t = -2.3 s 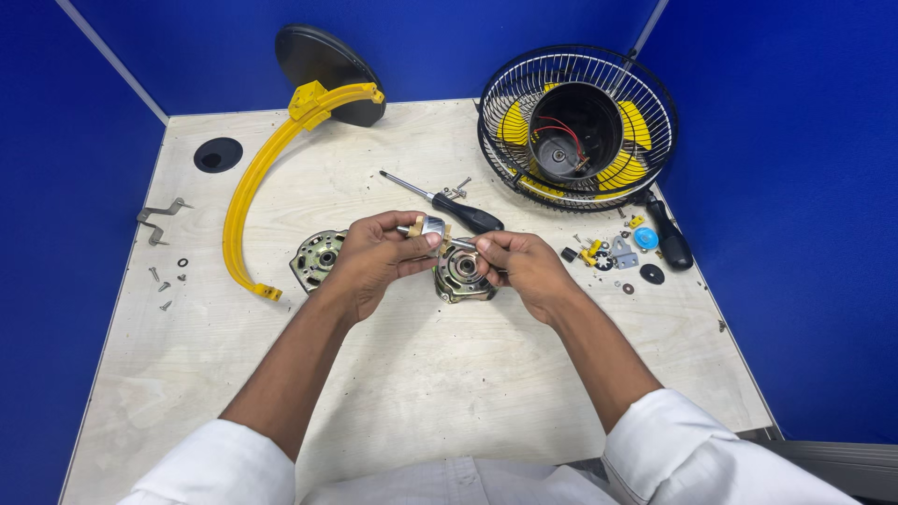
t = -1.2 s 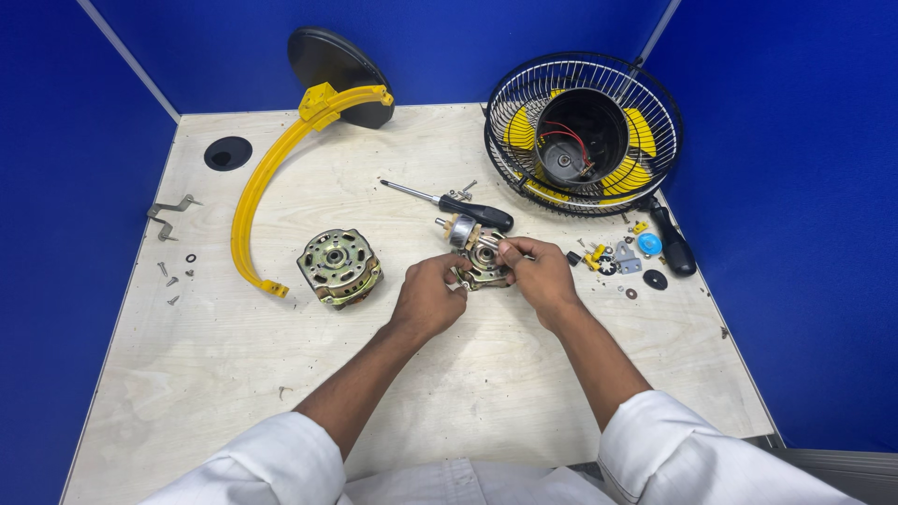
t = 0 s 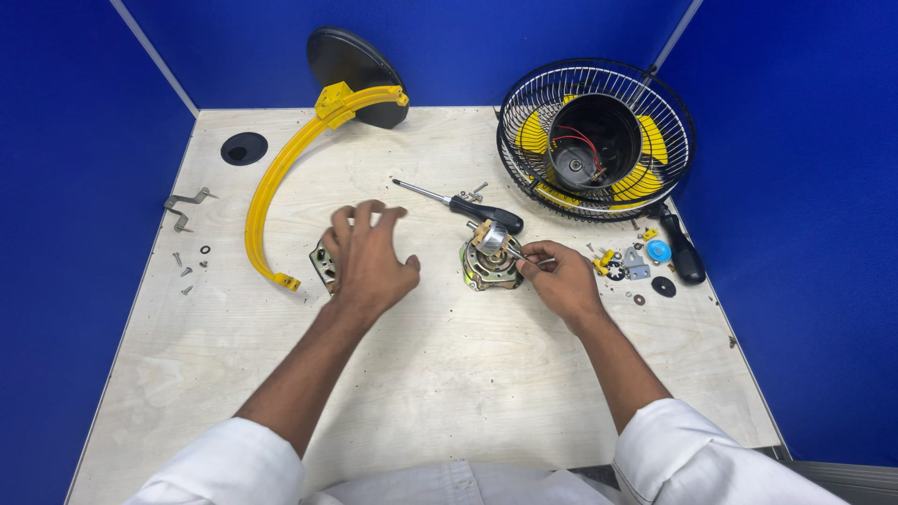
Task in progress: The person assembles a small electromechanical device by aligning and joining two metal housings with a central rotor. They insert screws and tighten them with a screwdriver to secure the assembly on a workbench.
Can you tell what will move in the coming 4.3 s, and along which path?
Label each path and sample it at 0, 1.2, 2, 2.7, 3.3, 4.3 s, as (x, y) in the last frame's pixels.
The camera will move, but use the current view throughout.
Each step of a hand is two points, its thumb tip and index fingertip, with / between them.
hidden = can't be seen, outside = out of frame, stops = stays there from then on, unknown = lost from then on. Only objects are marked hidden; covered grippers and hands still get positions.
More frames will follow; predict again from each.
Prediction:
deep brass motor housing with vent slots: (337, 261) (350, 262) (357, 220) (389, 229) (361, 227) (346, 222)
left hand: (411, 267)/(399, 217) (386, 281)/(340, 244) (314, 194)/(372, 184) (387, 239)/(389, 226) (359, 244)/(369, 221) (352, 230)/(354, 212)
right hand: (519, 266)/(520, 254) (404, 295)/(408, 265) (424, 252)/(414, 244) (417, 244)/(420, 224) (391, 255)/(363, 234) (388, 228)/(406, 191)

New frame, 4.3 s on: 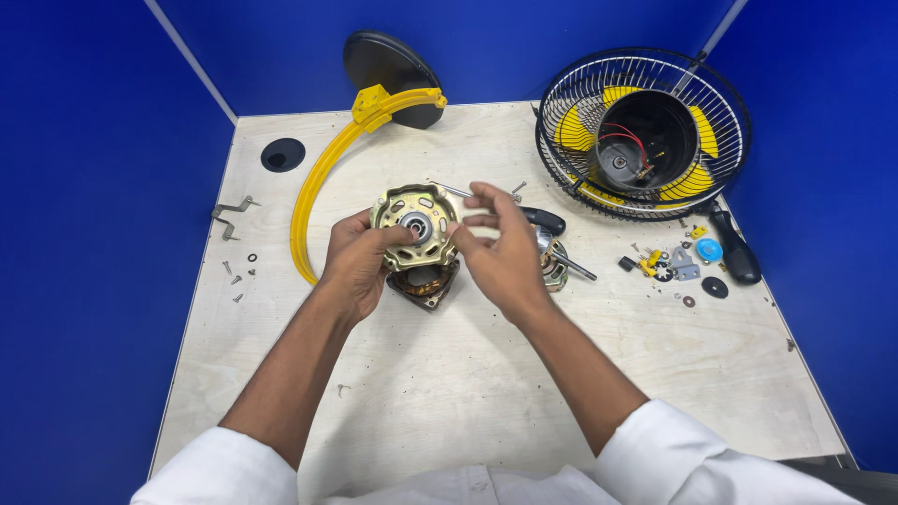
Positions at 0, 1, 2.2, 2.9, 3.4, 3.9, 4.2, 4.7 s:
deep brass motor housing with vent slots: (414, 226) (421, 225) (443, 216) (380, 225) (387, 238) stops
stator with copper windings: (422, 278) (422, 278) (422, 278) (427, 273) (433, 274) (439, 273) (440, 272) (446, 284)
left hand: (416, 234)/(417, 215) (423, 228)/(417, 209) (425, 225)/(411, 205) (362, 228)/(360, 223) (381, 250)/(376, 238) (434, 264)/(404, 231) (436, 274)/(420, 245) (424, 280)/(423, 261)
right hand: (453, 230)/(469, 192) (451, 233)/(455, 213) (467, 220)/(467, 218) (448, 265)/(450, 262) (459, 270)/(459, 262) (460, 267)/(460, 260) (458, 265)/(462, 261) (453, 273)/(467, 269)

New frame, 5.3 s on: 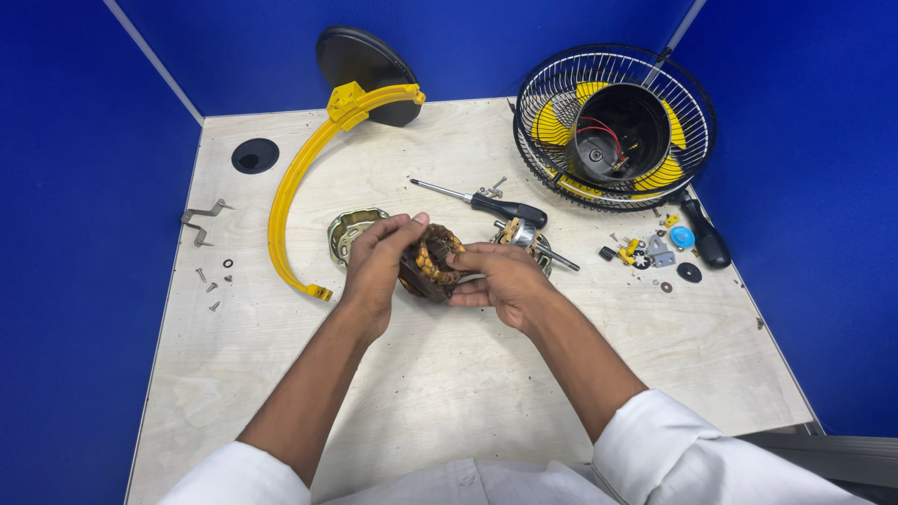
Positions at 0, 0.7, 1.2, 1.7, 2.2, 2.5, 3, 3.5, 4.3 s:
stator with copper windings: (432, 264) (431, 242) (440, 251) (438, 251) (435, 247) (435, 236) (438, 239) stops
left hand: (422, 218)/(420, 219) (407, 216)/(428, 223) (428, 235)/(438, 252) (426, 236)/(434, 250) (423, 230)/(428, 245) (422, 237)/(418, 222) (431, 270)/(418, 209) (439, 296)/(432, 215) (424, 254)/(418, 252)
right hand: (453, 258)/(446, 259) (454, 224)/(441, 223) (452, 236)/(448, 237) (456, 224)/(441, 234) (457, 221)/(443, 230) (465, 208)/(447, 216) (464, 215)/(447, 221) (480, 210)/(439, 208) (457, 260)/(450, 216)

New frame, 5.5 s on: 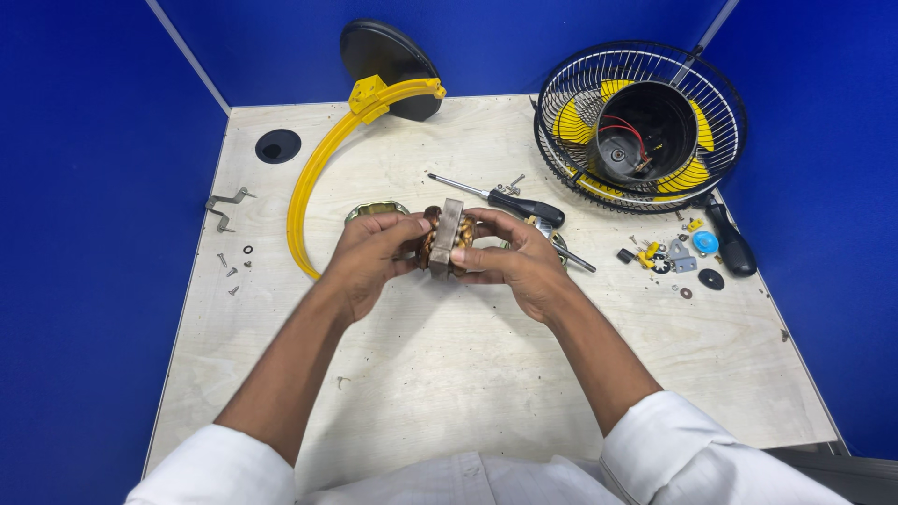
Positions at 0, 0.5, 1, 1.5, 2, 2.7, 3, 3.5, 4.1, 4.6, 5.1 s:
deep brass motor housing with vent slots: (377, 229) (381, 231) (387, 228) (385, 227) (410, 245) (417, 246) (412, 244) (416, 246) (414, 245) (414, 241) (420, 239)
left hand: (423, 225)/(431, 231) (361, 236)/(343, 222) (366, 208)/(369, 212) (370, 178)/(396, 199) (420, 186)/(444, 226) (428, 193)/(453, 227) (423, 187)/(447, 223) (430, 188)/(453, 225) (411, 180)/(449, 221) (409, 179)/(449, 218) (417, 177)/(442, 201)
right hand: (456, 257)/(459, 217) (469, 230)/(461, 232) (483, 206)/(468, 224) (485, 192)/(471, 212) (457, 219)/(446, 233) (461, 218)/(452, 234) (462, 213)/(453, 237) (459, 215)/(451, 233) (453, 233)/(448, 224) (462, 227)/(450, 222) (465, 215)/(451, 227)

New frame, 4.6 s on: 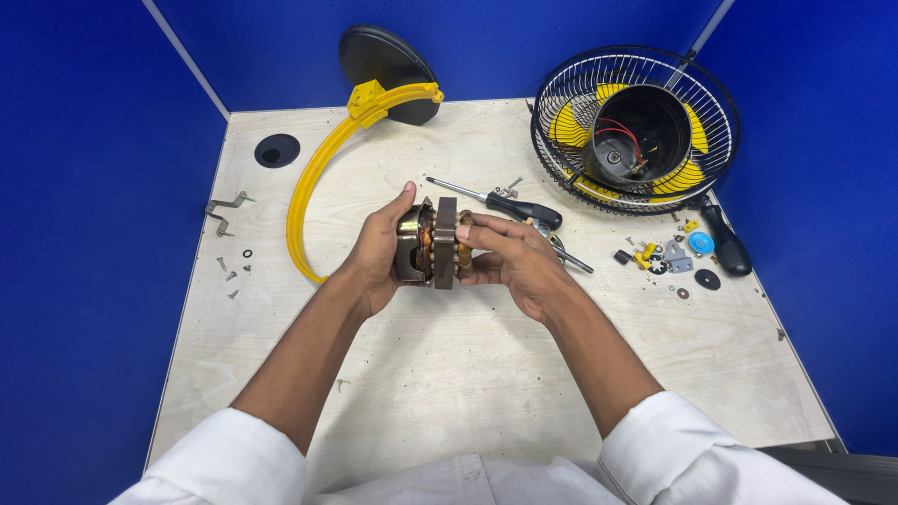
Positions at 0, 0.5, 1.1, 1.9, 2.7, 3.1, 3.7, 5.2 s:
deep brass motor housing with vent slots: (414, 244) (420, 242) (423, 242) (427, 242) (431, 240) (433, 238) (437, 236) (450, 221)
stator with copper windings: (446, 244) (446, 242) (450, 242) (451, 242) (452, 240) (453, 239) (455, 240) (482, 233)
left hand: (409, 182)/(449, 221) (417, 181)/(442, 204) (418, 181)/(439, 208) (423, 184)/(443, 213) (423, 179)/(440, 208) (427, 178)/(442, 207) (426, 172)/(440, 206) (463, 186)/(450, 213)
right hand: (461, 230)/(450, 225) (465, 218)/(450, 230) (469, 218)/(451, 230) (468, 226)/(450, 226) (470, 223)/(450, 224) (474, 220)/(452, 230) (476, 214)/(460, 233) (505, 202)/(469, 226)

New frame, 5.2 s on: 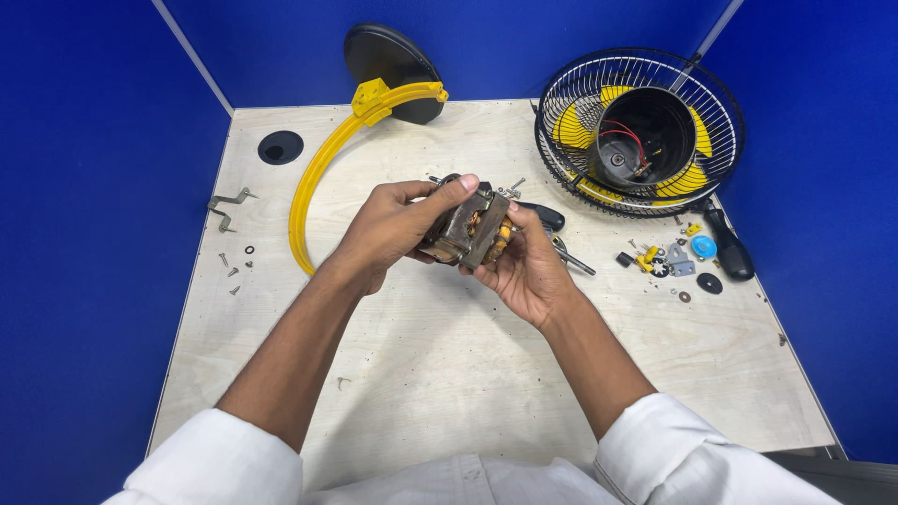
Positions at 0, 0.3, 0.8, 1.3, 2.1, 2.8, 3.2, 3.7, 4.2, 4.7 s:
deep brass motor housing with vent slots: (453, 220) (451, 218) (453, 217) (450, 219) (452, 219) (448, 221) (450, 222) (428, 232) (436, 264) (437, 271)
stator with copper windings: (485, 233) (486, 232) (489, 232) (486, 234) (487, 233) (483, 238) (477, 239) (456, 233) (446, 253) (441, 256)
left hand: (468, 186)/(453, 212) (474, 185)/(456, 217) (478, 187)/(456, 225) (474, 187)/(453, 216) (476, 192)/(453, 224) (464, 195)/(465, 213) (461, 202)/(453, 194) (434, 211)/(439, 202) (440, 242)/(446, 246) (435, 243)/(438, 252)
right hand: (509, 202)/(472, 226) (510, 203)/(467, 230) (510, 202)/(464, 232) (507, 205)/(460, 232) (508, 204)/(463, 236) (506, 205)/(471, 230) (505, 209)/(478, 222) (437, 251)/(472, 209) (428, 280)/(454, 213) (523, 273)/(554, 217)

